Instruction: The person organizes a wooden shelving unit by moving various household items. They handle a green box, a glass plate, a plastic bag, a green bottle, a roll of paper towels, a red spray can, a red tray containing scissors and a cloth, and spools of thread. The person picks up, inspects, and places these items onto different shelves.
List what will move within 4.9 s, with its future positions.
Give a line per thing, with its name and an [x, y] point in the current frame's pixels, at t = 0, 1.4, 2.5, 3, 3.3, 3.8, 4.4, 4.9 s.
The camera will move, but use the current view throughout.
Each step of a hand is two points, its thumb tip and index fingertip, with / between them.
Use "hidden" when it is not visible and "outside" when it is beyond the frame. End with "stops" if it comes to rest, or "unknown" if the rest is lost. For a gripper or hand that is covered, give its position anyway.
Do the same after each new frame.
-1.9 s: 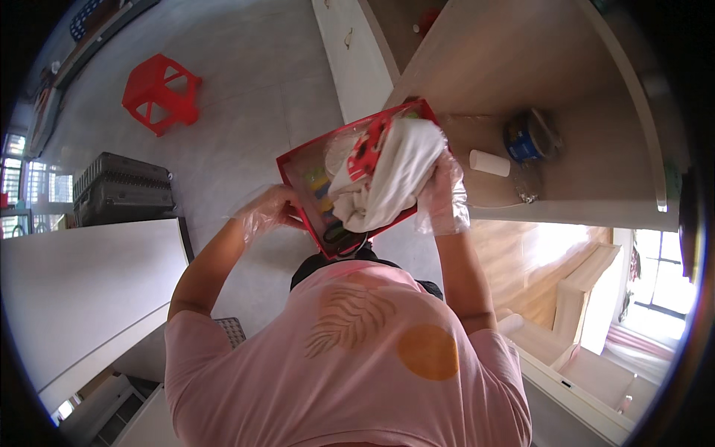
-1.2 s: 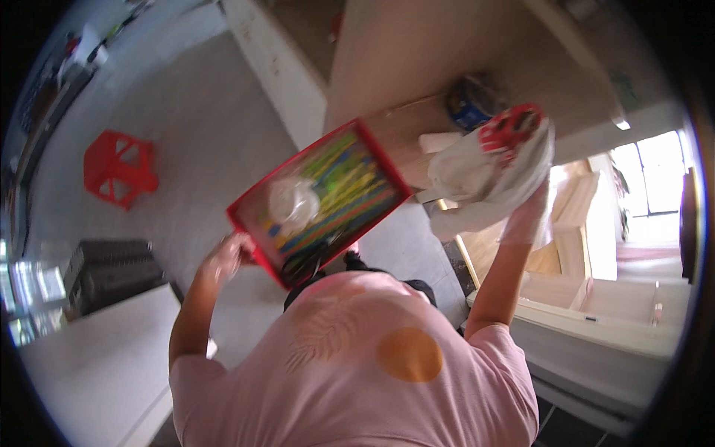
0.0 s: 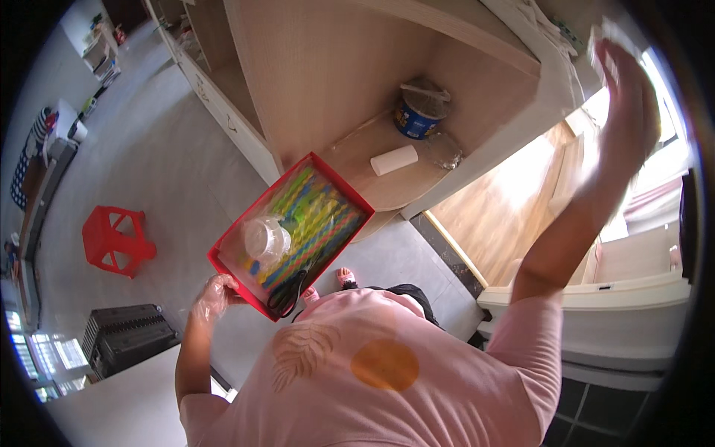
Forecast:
red tray: [292, 236] [312, 190] stops
small white paper roll: [393, 160] [427, 258] [376, 245] [391, 233] [380, 206] [351, 184] [347, 181] [359, 228]
black-handled scissors: [287, 293] [287, 293] [313, 227] [298, 210] [269, 213] [161, 214] [85, 79] [171, 254]
left hand: [233, 280]/[238, 282] [261, 213]/[269, 218] [310, 248]/[296, 230] [288, 217]/[290, 212] [256, 226]/[261, 216] [140, 239]/[136, 225] [60, 161]/[44, 145] [138, 291]/[134, 296]
right hand: [604, 65]/[591, 51] [408, 273]/[422, 261] [358, 264]/[364, 246] [375, 249]/[385, 235] [369, 229]/[383, 207] [355, 185]/[353, 170] [356, 203]/[351, 174] [366, 255]/[349, 209]

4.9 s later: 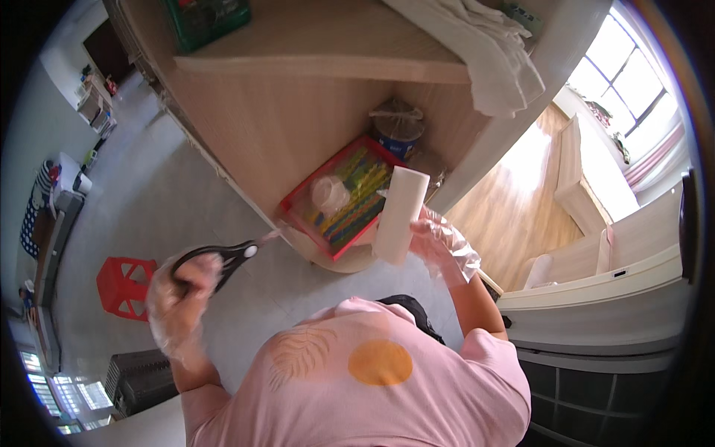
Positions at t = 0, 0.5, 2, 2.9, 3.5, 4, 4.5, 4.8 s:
white cloth with red print: [483, 47] [483, 47] [405, 227] [383, 214] stops
small white paper roll: [400, 215] [390, 184] [419, 182] stops
black-handled scissors: [227, 258] [242, 296] [229, 310] [229, 221] [264, 123] stops
nearly empty white thread spool: hidden hidden hidden hidden [331, 124] [331, 124] [306, 131] [291, 135]
red plastic bag: hidden hidden [283, 123] [283, 123] [283, 123] [283, 123] [318, 125] [316, 127]
left hand: [205, 279]/[202, 284] [225, 310]/[221, 306] [220, 320]/[216, 319] [233, 242]/[231, 225] [193, 194]/[194, 188] [216, 160]/[218, 154] [271, 139]/[279, 131] [295, 141]/[303, 134]
right hand: [420, 220]/[394, 193] [401, 195]/[403, 171] [412, 213]/[417, 191] [230, 216]/[227, 225] [260, 135]/[260, 126] [321, 114]/[324, 109] [335, 115]/[343, 115] [292, 134]/[296, 128]

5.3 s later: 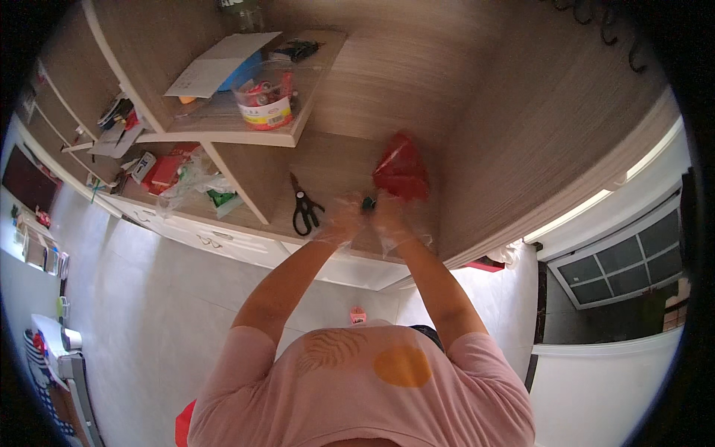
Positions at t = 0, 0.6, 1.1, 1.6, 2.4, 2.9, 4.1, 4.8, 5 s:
teal thread spool: [368, 205] [424, 291] [556, 337] [583, 284] [602, 225] [617, 224] [623, 106] [613, 98] [610, 96]
black thread spool: hidden [468, 299] [563, 328] [572, 286] [599, 220] [613, 219] [619, 85] [607, 90] [608, 102]
nearly empty white thread spool: [410, 240] [488, 303] [568, 332] [587, 297] [615, 219] [620, 203] hidden hidden hidden
left hand: [371, 211]/[364, 196] [411, 297]/[420, 267] [542, 339]/[558, 321] [567, 298]/[568, 284] [595, 230]/[597, 216] [607, 228]/[611, 215] [628, 102]/[611, 87] [606, 101]/[608, 88] [608, 107]/[606, 95]
right hand: [371, 201]/[377, 194] [468, 310]/[481, 283] [559, 336]/[569, 319] [591, 299]/[593, 283] [618, 224]/[619, 212] [622, 208]/[621, 194] [619, 110]/[608, 101] [602, 93]/[598, 90] [606, 88]/[608, 86]

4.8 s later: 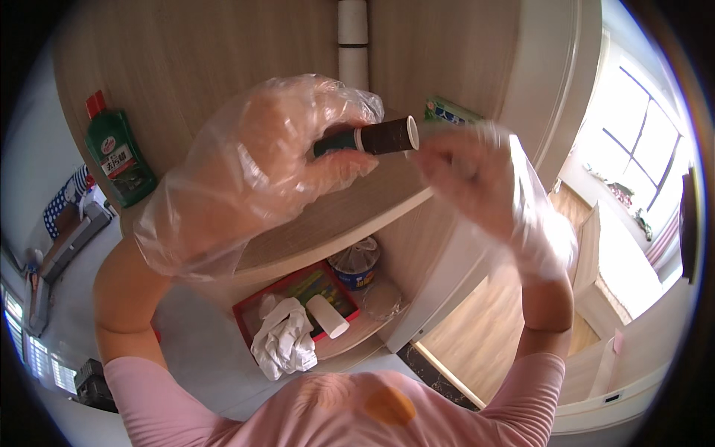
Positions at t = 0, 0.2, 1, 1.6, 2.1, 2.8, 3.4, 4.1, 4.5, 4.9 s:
teal thread spool: [336, 143] [334, 144] [329, 147] [329, 100] [330, 100] [328, 97] [332, 96] [339, 94] stops
black thread spool: [388, 136] [398, 178] [348, 98] [328, 80] [328, 81] [324, 79] [331, 77] [338, 77] stops
nearly empty white thread spool: hidden hidden [453, 149] [522, 272] [507, 270] [488, 262] [463, 256] [449, 230] [432, 209] [312, 108]
left hand: [363, 168]/[368, 126] [376, 191]/[383, 154] [339, 132]/[327, 109] [334, 90]/[315, 90] [335, 95]/[315, 100] [321, 102]/[307, 99] [324, 96]/[315, 92] [429, 244]/[445, 204] [414, 240]/[423, 191] [318, 125]/[314, 101]
right hand: [433, 164]/[429, 157] [421, 136]/[419, 125] [416, 164]/[414, 156] [497, 280]/[501, 271] [488, 282]/[488, 271] [501, 261]/[484, 247] [472, 267]/[456, 245] [449, 249]/[451, 213] [440, 226]/[453, 192] [473, 220]/[476, 197]

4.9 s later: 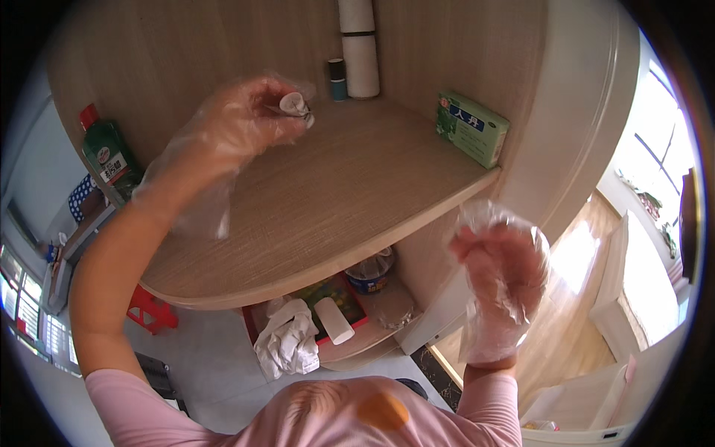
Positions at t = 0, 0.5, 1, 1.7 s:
nearly empty white thread spool: [296, 108] [301, 89] [327, 47] [329, 50]
left hand: [302, 128]/[300, 100] [305, 95]/[297, 96] [336, 46]/[323, 47] [337, 54]/[324, 60]
right hand: [476, 260]/[486, 226] [491, 266]/[492, 259] stops

